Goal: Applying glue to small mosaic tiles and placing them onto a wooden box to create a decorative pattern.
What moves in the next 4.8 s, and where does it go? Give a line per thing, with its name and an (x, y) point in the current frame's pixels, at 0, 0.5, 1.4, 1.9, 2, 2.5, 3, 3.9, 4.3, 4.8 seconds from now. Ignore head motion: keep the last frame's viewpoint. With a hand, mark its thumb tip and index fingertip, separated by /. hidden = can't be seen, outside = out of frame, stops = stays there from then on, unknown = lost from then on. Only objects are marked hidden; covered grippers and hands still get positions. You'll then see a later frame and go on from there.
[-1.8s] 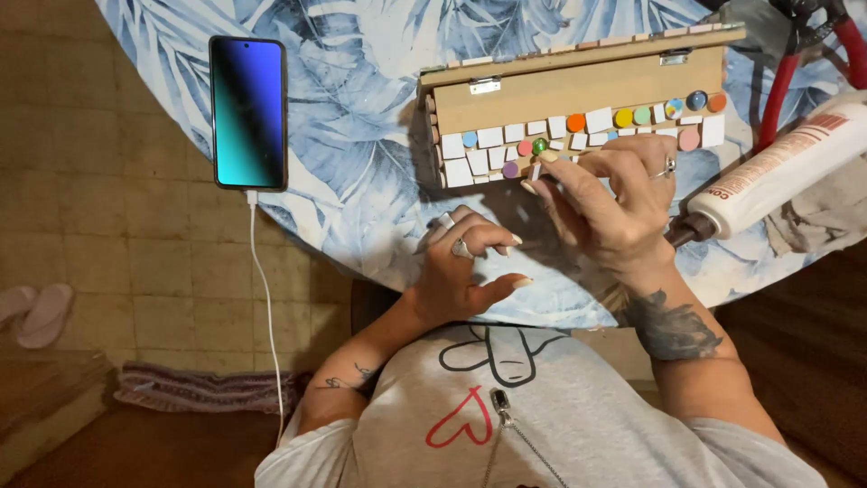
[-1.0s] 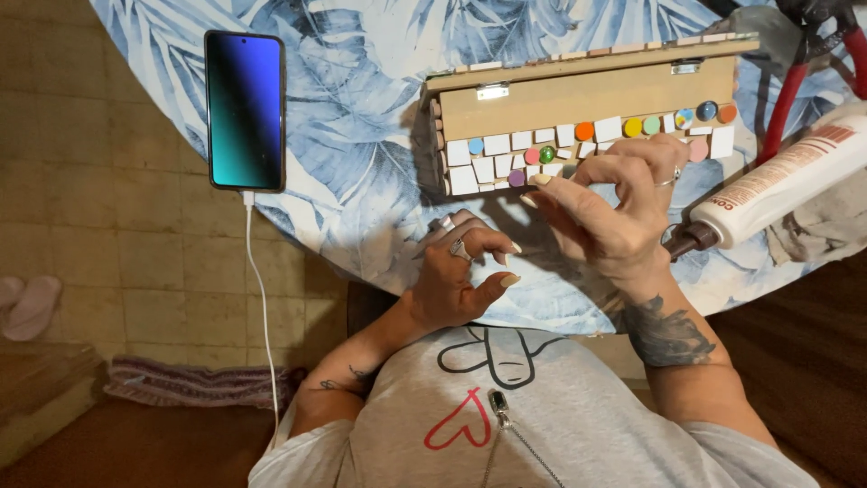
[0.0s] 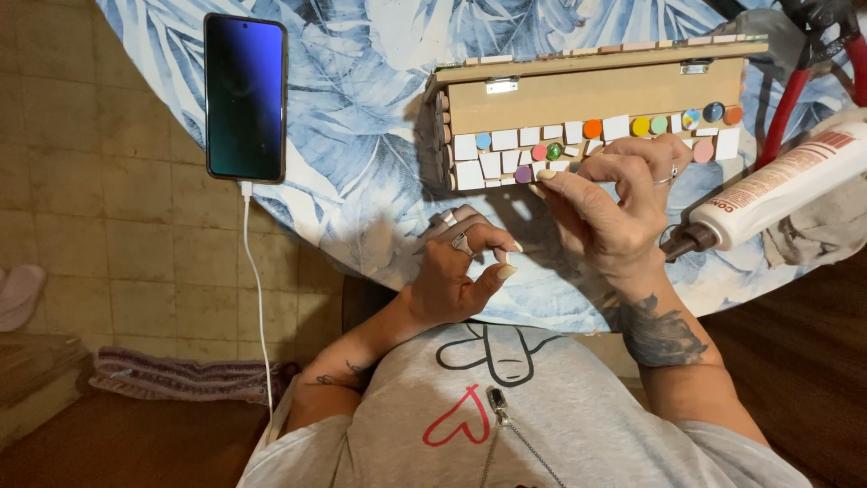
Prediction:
left hand: (514, 269)/(512, 250) (511, 269)/(513, 253) (500, 267)/(509, 254) stops
right hand: (545, 177)/(549, 181) (541, 181)/(551, 170) (536, 179)/(558, 165) (536, 178)/(558, 164) (535, 179)/(557, 164) (529, 202)/(561, 165) (546, 191)/(551, 170) (558, 199)/(557, 172) (575, 154)/(576, 139) (546, 160)/(557, 142)

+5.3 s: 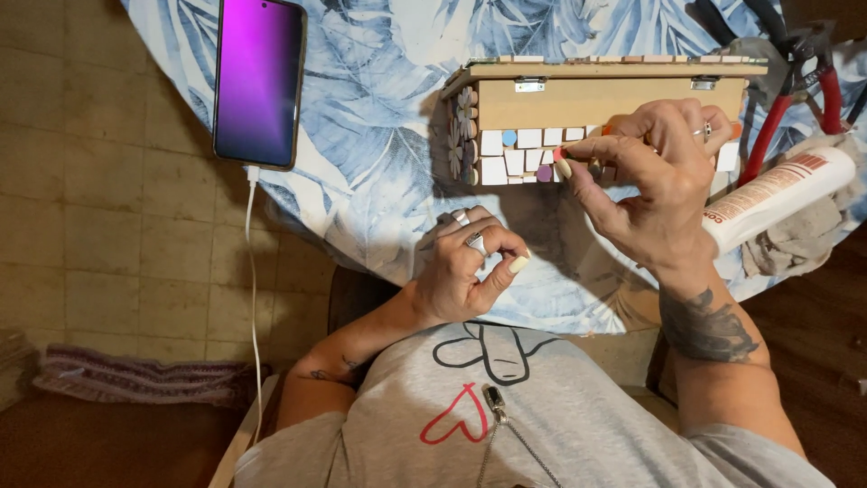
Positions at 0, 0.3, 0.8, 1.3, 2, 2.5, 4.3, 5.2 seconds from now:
left hand: (521, 257)/(521, 253) (520, 257)/(521, 252) (519, 258)/(520, 254) (516, 257)/(517, 256) (517, 258)/(516, 258) (513, 259)/(516, 257) (491, 268)/(486, 304) (473, 220)/(466, 232)
right hand: (566, 162)/(580, 149) (564, 161)/(577, 151) (559, 159)/(574, 148) (564, 155)/(575, 148) (559, 157)/(575, 153) (565, 154)/(573, 146) (849, 35)/outside (637, 189)/(605, 174)

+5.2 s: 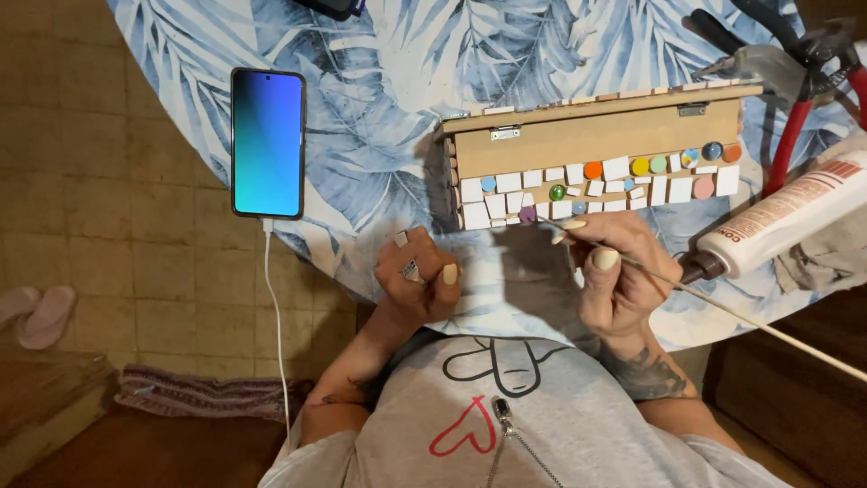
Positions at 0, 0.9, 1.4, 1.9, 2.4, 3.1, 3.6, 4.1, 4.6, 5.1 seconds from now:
thin wooden skewer: (718, 305) (692, 296) (688, 301) (683, 297) (682, 295) (678, 294) (676, 295) (667, 305) stops
right hand: (598, 246)/(573, 227) (571, 231)/(562, 225) (568, 232)/(558, 226) (575, 229)/(567, 221) (579, 231)/(568, 222) (582, 226)/(570, 219) (580, 226)/(571, 220) (570, 228)/(561, 218) stops

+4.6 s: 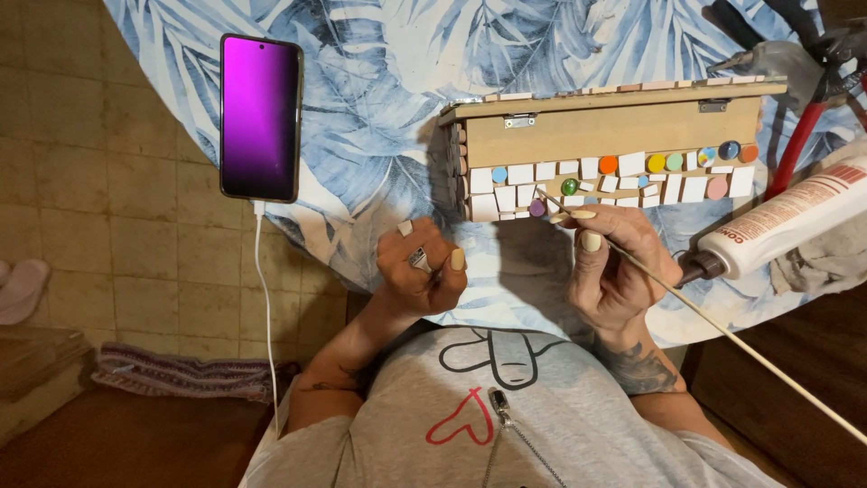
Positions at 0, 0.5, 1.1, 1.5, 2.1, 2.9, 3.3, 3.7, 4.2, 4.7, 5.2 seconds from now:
white glue bottle: (791, 211) (791, 211) (791, 211) (791, 211) (791, 211) (791, 211) (791, 211) (791, 211) (791, 211) (791, 211) (852, 233)
thin wooden skewer: (704, 316) (704, 316) (703, 313) (703, 315) (704, 315) (574, 321) (533, 324) stops
left hand: (459, 256)/(452, 271) (460, 256)/(450, 270) (459, 254)/(450, 271) (457, 255)/(448, 271) (459, 255)/(450, 271) (424, 312)/(440, 304) (506, 349)/(565, 330) (549, 316)/(647, 275) (630, 374)/(668, 353) (651, 368)/(650, 354) (658, 321)/(661, 312)
right hand: (589, 226)/(579, 216) (587, 227)/(580, 216) (585, 225)/(578, 217) (592, 222)/(583, 211) (592, 224)/(582, 212) (603, 358)/(605, 347) (603, 328)/(615, 315) (620, 344)/(631, 327) (638, 362)/(642, 357) (796, 285)/(804, 297) (846, 277)/(834, 255)

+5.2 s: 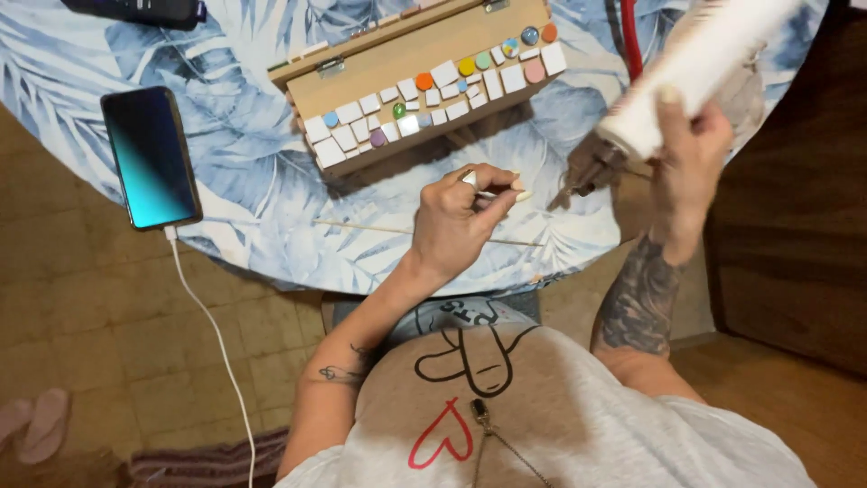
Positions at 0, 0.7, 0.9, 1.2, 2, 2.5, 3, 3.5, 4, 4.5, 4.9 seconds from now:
white glue bottle: (694, 70) (762, 140) (761, 140) (758, 143) (755, 155) (660, 84) (651, 79) stops
round pink tile: hidden (526, 190) (526, 190) (526, 191) (527, 193) (504, 184) (476, 173) (433, 164) (382, 99) (375, 103) (371, 101)
left hand: (515, 193)/(513, 183) (517, 193)/(513, 187) (517, 192)/(514, 187) (516, 193)/(512, 191) (520, 197)/(515, 196) (510, 204)/(526, 197) (474, 176)/(498, 165) (442, 178)/(454, 156) (367, 235)/(351, 196) (348, 204)/(332, 174) (323, 203)/(315, 179)
right hand: (667, 95)/(669, 88) (689, 173)/(776, 149) (685, 170)/(775, 148) (686, 175)/(773, 150) (692, 178)/(783, 166) (635, 108)/(652, 99) (486, 181)/(478, 168) (441, 151)/(425, 151) (389, 96)/(395, 87) (385, 98)/(384, 90) (407, 106)/(396, 80)

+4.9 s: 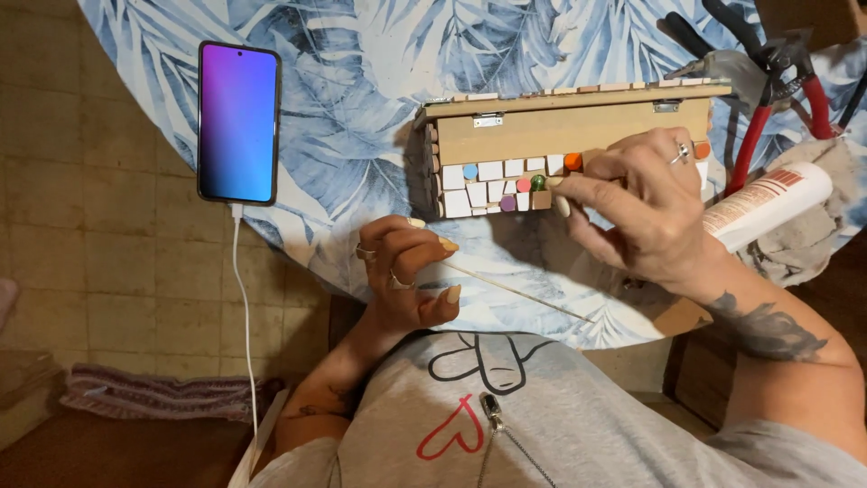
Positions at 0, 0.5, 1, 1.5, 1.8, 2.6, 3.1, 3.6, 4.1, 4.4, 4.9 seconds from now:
white glue bottle: (749, 210) (749, 210) (749, 210) (749, 210) (749, 210) (749, 210) (749, 210) (745, 220) (839, 308) (825, 360) (814, 356)
square white tile: (535, 164) (535, 164) (535, 164) (535, 164) (535, 164) (558, 153) (566, 308) (617, 313) (607, 322) stops
left hand: (454, 286)/(445, 250) (448, 284)/(442, 252) (445, 280)/(440, 251) (444, 276)/(439, 250) (442, 276)/(440, 250) (437, 301)/(432, 272) (580, 341)/(578, 313) (632, 329)/(630, 317) (616, 341)/(608, 330) (608, 337)/(595, 329) (609, 337)/(600, 327)
right hand: (559, 204)/(561, 178) (539, 211)/(534, 184) (538, 213)/(534, 184) (535, 209)/(534, 179) (577, 172)/(575, 153) (562, 161)/(582, 154) (583, 325)/(582, 322) (726, 236)/(755, 247) (824, 346)/(838, 304) (799, 399)/outside (778, 381)/outside

